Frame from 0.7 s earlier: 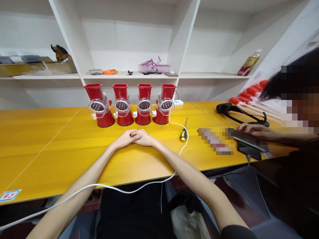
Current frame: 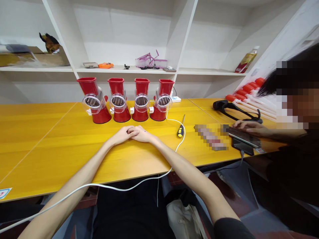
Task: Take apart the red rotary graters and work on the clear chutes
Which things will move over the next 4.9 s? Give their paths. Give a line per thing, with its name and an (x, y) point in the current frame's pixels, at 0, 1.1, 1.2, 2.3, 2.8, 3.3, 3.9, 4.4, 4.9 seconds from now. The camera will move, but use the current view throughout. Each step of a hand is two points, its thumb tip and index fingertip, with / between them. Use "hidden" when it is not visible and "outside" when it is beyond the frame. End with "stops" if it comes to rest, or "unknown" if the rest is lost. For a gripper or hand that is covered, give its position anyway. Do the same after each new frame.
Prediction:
red grater base: (159, 114) (159, 114) (159, 114) (164, 141) (147, 150) (130, 154) (132, 156) (132, 157) (135, 157)
clear plastic grater chute: (163, 100) (163, 100) (163, 100) (175, 122) (156, 129) (135, 136) (130, 140) (133, 130) (139, 130)
red food pusher: (166, 87) (166, 87) (166, 87) (180, 109) (158, 115) (132, 116) (124, 117) (155, 125) (158, 126)
white crank handle with red grip: hidden hidden hidden (156, 116) (139, 118) hidden hidden hidden hidden
metal grating drum: (163, 102) (163, 102) (163, 102) (169, 124) (150, 132) (135, 141) (129, 143) (130, 134) (135, 133)
right hand: (128, 136)/(128, 136) (160, 125)/(169, 120) (158, 116)/(176, 106) (166, 137)/(187, 123) (147, 147)/(168, 131) (123, 155)/(147, 135) (123, 118)/(126, 99) (154, 126)/(161, 126) (158, 130)/(163, 121)

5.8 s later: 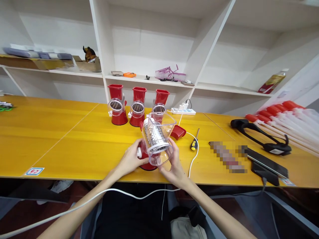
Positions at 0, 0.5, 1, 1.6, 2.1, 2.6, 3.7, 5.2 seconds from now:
red grater base: (148, 160) (149, 155) (151, 150) stops
clear plastic grater chute: (158, 137) (160, 129) (160, 125) (158, 126) (158, 125) (158, 125) (157, 125) (161, 112)
white crank handle with red grip: (143, 124) (140, 126) (134, 134) (132, 138) (132, 138) (131, 138) (132, 142) (135, 120)
metal grating drum: (156, 138) (157, 135) (158, 129) (157, 129) (158, 129) (158, 129) (157, 129) (161, 115)
left hand: (151, 159)/(146, 141) (150, 154)/(144, 140) (154, 147)/(148, 136) (142, 141)/(143, 135) (142, 140)/(145, 136) (138, 141)/(140, 136) (149, 149)/(144, 138) (134, 138)/(131, 122)
right hand: (157, 163)/(168, 139) (154, 150)/(169, 131) (164, 143)/(163, 123) (158, 138)/(157, 122) (158, 138)/(157, 121) (158, 138)/(157, 121) (160, 137)/(157, 121) (162, 120)/(164, 108)

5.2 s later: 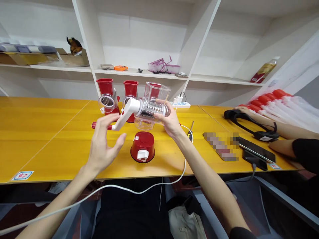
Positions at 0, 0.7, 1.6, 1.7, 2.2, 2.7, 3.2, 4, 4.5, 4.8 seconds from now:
clear plastic grater chute: (152, 106) (154, 112) (153, 112) (153, 112) (152, 114) (153, 114) (154, 112) (154, 99) (110, 127) (112, 132)
white crank handle with red grip: (123, 116) (129, 122) (131, 122) (131, 122) (113, 119) (111, 132) (106, 137) stops
metal grating drum: (153, 110) (154, 114) (153, 115) (153, 115) (154, 117) (155, 117) (157, 116) (162, 121) (160, 133) (159, 133)
left hand: (124, 135)/(120, 118) (130, 114)/(131, 126) (132, 112)/(129, 126) (131, 111)/(128, 125) (115, 105)/(116, 121) (116, 133)/(110, 134) (146, 119)/(140, 108) (151, 104)/(140, 95) (111, 139)/(95, 128) (116, 145)/(99, 134)
right hand: (153, 115)/(156, 102) (154, 120)/(156, 106) (152, 119)/(154, 107) (153, 118)/(154, 108) (152, 119)/(153, 109) (153, 118)/(155, 110) (157, 116)/(157, 111) (171, 116)/(163, 117) (164, 124)/(165, 129) (160, 129)/(165, 128)

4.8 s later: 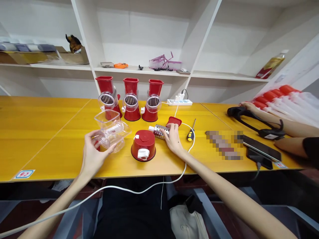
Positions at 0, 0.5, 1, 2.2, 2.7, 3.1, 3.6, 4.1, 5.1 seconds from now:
red grater base: (144, 145) (144, 145) (139, 142) (131, 133) stops
clear plastic grater chute: (112, 131) (118, 130) (112, 124) stops
white crank handle with red grip: (97, 141) (97, 141) hidden (137, 147) (160, 161) (167, 169) (141, 167) (143, 171) (152, 154)
white handle cover strip: hidden hidden hidden hidden hidden hidden (144, 166) (146, 171) (155, 153)
left hand: (116, 144)/(99, 132) (123, 144)/(109, 132) unknown
right hand: (161, 127)/(166, 126) (158, 131)/(159, 125) (130, 151)/(122, 135) (143, 147)/(137, 141) (154, 155)/(147, 150) unknown

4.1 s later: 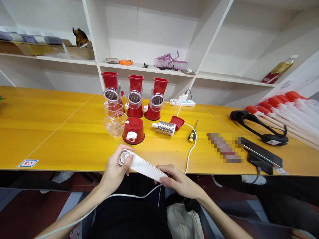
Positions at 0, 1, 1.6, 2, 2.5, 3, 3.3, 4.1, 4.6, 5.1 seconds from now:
white crank handle with red grip: (145, 167) (154, 151) (157, 160) (159, 165) (156, 162) (158, 163) (157, 163) (155, 165) (77, 146) (83, 138)
white handle cover strip: (147, 167) (157, 151) (159, 158) (160, 162) (157, 159) (159, 160) (158, 161) (164, 140) (167, 151) (168, 149)
left hand: (132, 153)/(130, 152) (150, 158)/(144, 148) (151, 162)/(143, 152) (149, 160)/(143, 154) (147, 154)/(144, 154) (147, 155)/(145, 156) (146, 154)/(145, 153) (147, 159)/(144, 155) (71, 152)/(62, 152) (76, 143)/(70, 149)
right hand: (158, 176)/(157, 183) (165, 151)/(163, 153) (144, 155)/(146, 153) (141, 154)/(143, 152) (141, 148)/(144, 148) (142, 152)/(141, 151) (142, 150)/(144, 150) (163, 123)/(166, 126) (158, 139)/(161, 140) (156, 149)/(155, 142)

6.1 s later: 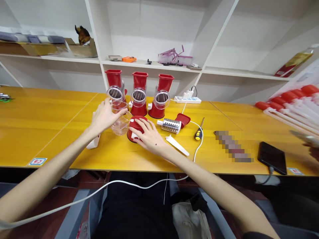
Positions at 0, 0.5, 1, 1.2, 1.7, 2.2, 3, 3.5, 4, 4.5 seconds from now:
red grater base: (137, 128) (140, 127) (141, 126) (141, 126) (137, 129) (126, 127) stops
clear plastic grater chute: (120, 118) (105, 104) (168, 128) (172, 136) (165, 135) (159, 130) stops
red food pusher: (183, 120) (183, 120) (183, 120) (183, 120) (183, 120) (183, 120) (185, 113) (155, 163) (137, 144) (141, 137)
left hand: (126, 111)/(114, 100) (111, 110)/(85, 90) (165, 153)/(152, 133) (151, 146)/(149, 132) (143, 130)/(135, 112) (132, 125)/(126, 113) (156, 146)/(146, 124) unknown
right hand: (134, 139)/(129, 128) (140, 133)/(141, 120) (187, 115)/(167, 115) (174, 139)/(177, 120) (166, 149)/(166, 122) (171, 146)/(170, 113) (190, 108)/(190, 106) (170, 178)/(158, 168) (138, 157)/(131, 148) (181, 161)/(175, 154)

